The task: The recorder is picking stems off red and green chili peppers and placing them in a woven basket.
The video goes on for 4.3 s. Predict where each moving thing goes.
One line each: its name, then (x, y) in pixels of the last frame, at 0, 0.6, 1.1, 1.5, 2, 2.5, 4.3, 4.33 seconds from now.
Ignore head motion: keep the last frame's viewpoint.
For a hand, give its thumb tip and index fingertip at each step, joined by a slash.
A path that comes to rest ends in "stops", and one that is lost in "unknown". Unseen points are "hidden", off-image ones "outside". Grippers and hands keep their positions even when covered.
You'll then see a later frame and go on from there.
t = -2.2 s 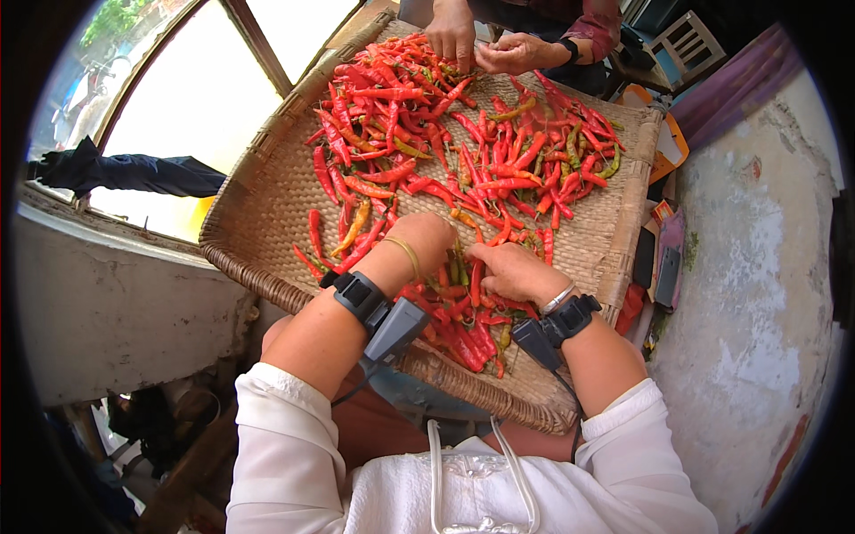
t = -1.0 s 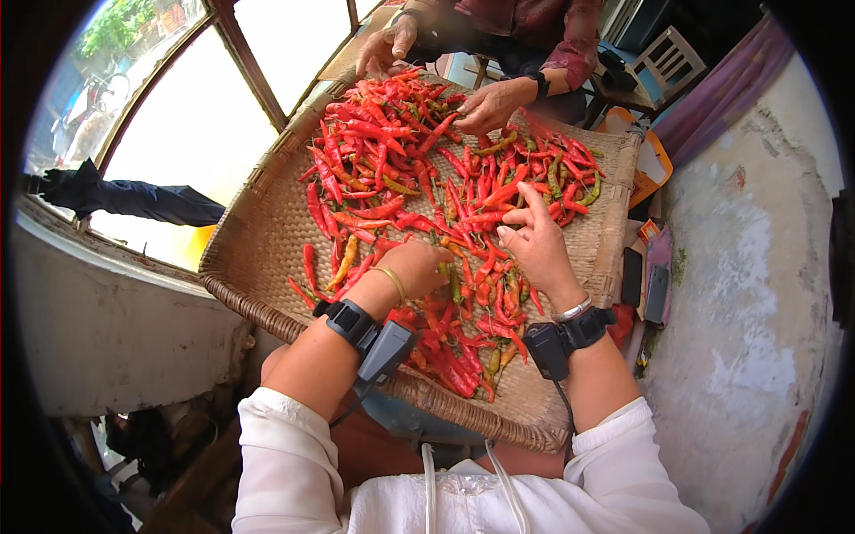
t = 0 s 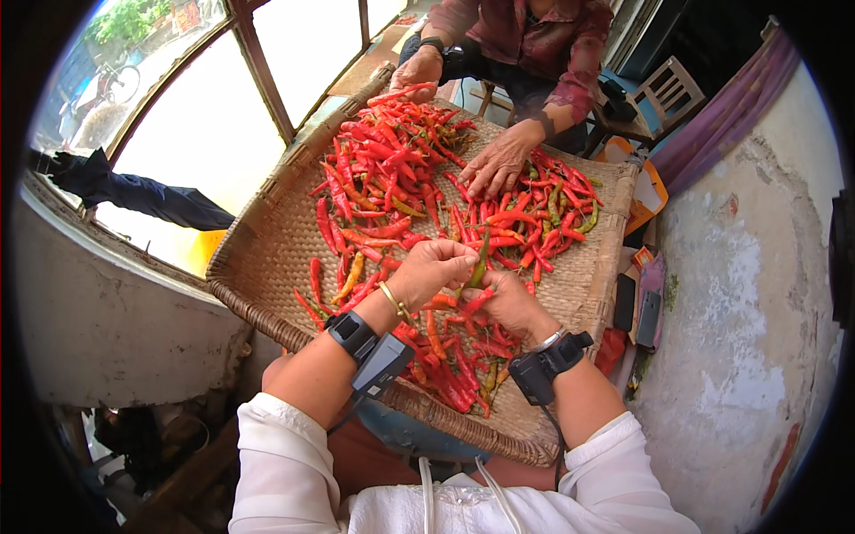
long light green chili: (480, 263) (503, 252) (528, 224) (514, 228) stops
slender orange chili: hidden hidden hidden hidden (465, 303) (470, 270) hidden hidden
long red chili: hidden hidden hidden hidden hidden hidden (479, 261) (487, 244)
left hand: (472, 259)/(476, 262) (478, 286)/(482, 276) (448, 311)/(448, 302) (443, 317)/(444, 308) (449, 302)/(455, 283) (466, 309)/(462, 306) (455, 280)/(452, 256) (448, 272)/(444, 250)
right hand: (462, 294)/(462, 297) (477, 274)/(474, 278) (520, 239)/(509, 235) (460, 317)/(460, 302) (470, 316)/(475, 302) (468, 293)/(471, 298) (509, 251)/(504, 248) (526, 236)/(516, 233)

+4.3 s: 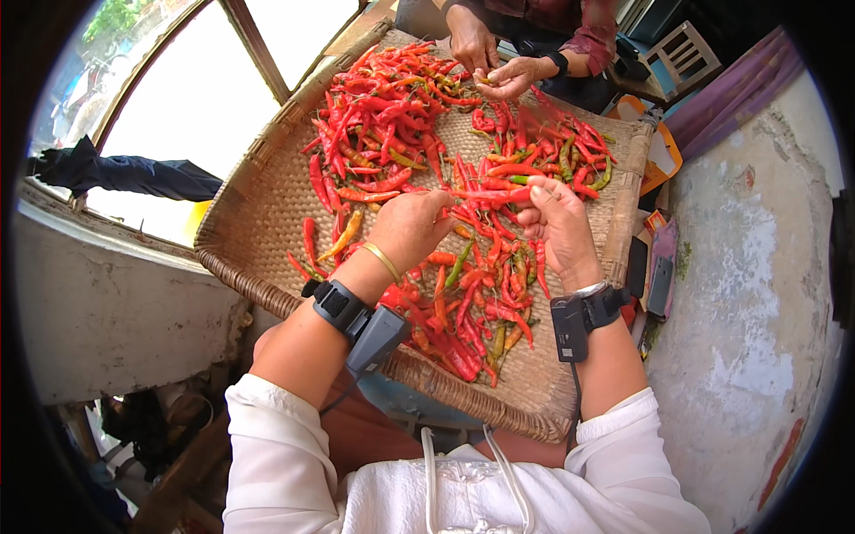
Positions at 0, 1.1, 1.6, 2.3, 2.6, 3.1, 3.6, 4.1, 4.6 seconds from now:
long orange-red chili: hidden (466, 254) (501, 217) (517, 172) (517, 172) (517, 172) (517, 172) hidden hidden
small light green chili: (458, 264) (458, 264) (458, 264) (464, 274) (476, 241) (507, 180) (507, 180) hidden hidden
left hand: (453, 226)/(449, 202) (449, 250)/(449, 246) (439, 222)/(437, 207) (414, 268)/(411, 258) (442, 275)/(433, 265) (435, 308)/(431, 292) (455, 308)/(465, 285) (478, 305)/(467, 291) (471, 309)/(465, 293)
right hand: (538, 187)/(527, 185) (467, 273)/(462, 255) (495, 226)/(496, 229) (483, 279)/(485, 270) (487, 262)/(494, 259) (515, 261)/(507, 251) (520, 299)/(514, 290) (504, 317)/(504, 307) (495, 304)/(494, 301)

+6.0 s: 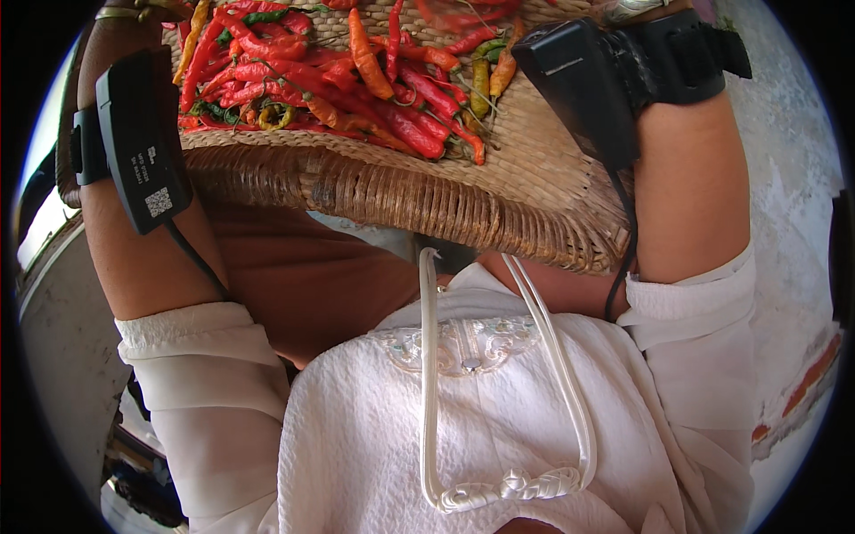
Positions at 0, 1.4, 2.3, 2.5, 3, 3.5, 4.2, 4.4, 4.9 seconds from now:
wrinkled yellow-green chili: hidden hidden hidden hidden hidden hidden outside outside (425, 29)
left hand: outside outside (295, 46)/(291, 30) (299, 52)/(297, 32) (307, 43)/(308, 29) outside outside outside (327, 33)/(314, 20)
right hand: outside (463, 13)/outside unknown

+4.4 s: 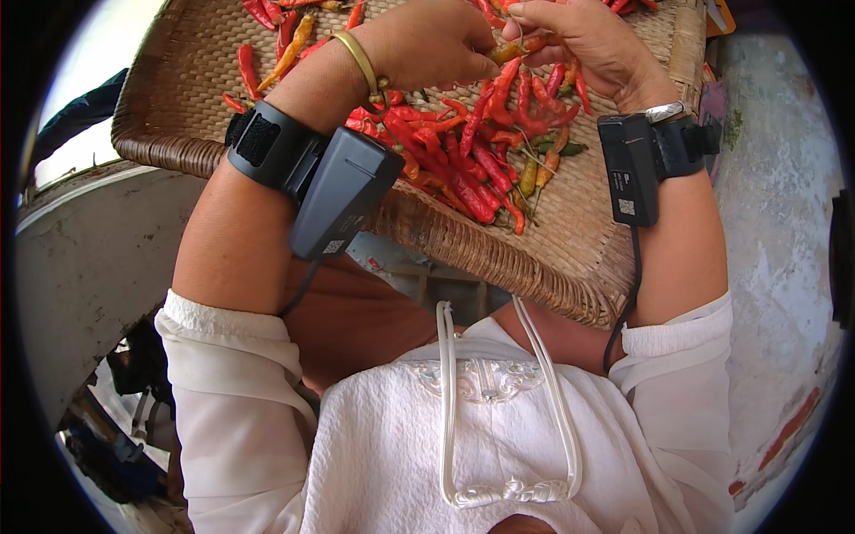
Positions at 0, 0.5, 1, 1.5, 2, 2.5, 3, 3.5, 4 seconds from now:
wrinkled yellow-green chili: (513, 49) (496, 111) (464, 114) (484, 107) hidden hidden hidden hidden hidden
dark green chili: (381, 71) (381, 71) (381, 71) (381, 71) (399, 47) (464, 17) outside outside outside
plump red chili: hidden hidden hidden (426, 54) (426, 54) (426, 54) (434, 62) (454, 53) (472, 66)
left hand: (485, 76)/(484, 60) (425, 94)/(414, 77) (363, 132)/(367, 115) (415, 116)/(449, 83) (370, 53)/(378, 35) (435, 14)/(438, 3) (401, 63)/(400, 49) (427, 60)/(425, 49) (433, 69)/(436, 49)
right hand: (518, 4)/(519, 21) (525, 59)/(544, 66) (507, 139)/(497, 119) (503, 119)/(513, 107) outside (486, 20)/(478, 1) outside (469, 54)/(466, 36) (506, 78)/(508, 77)

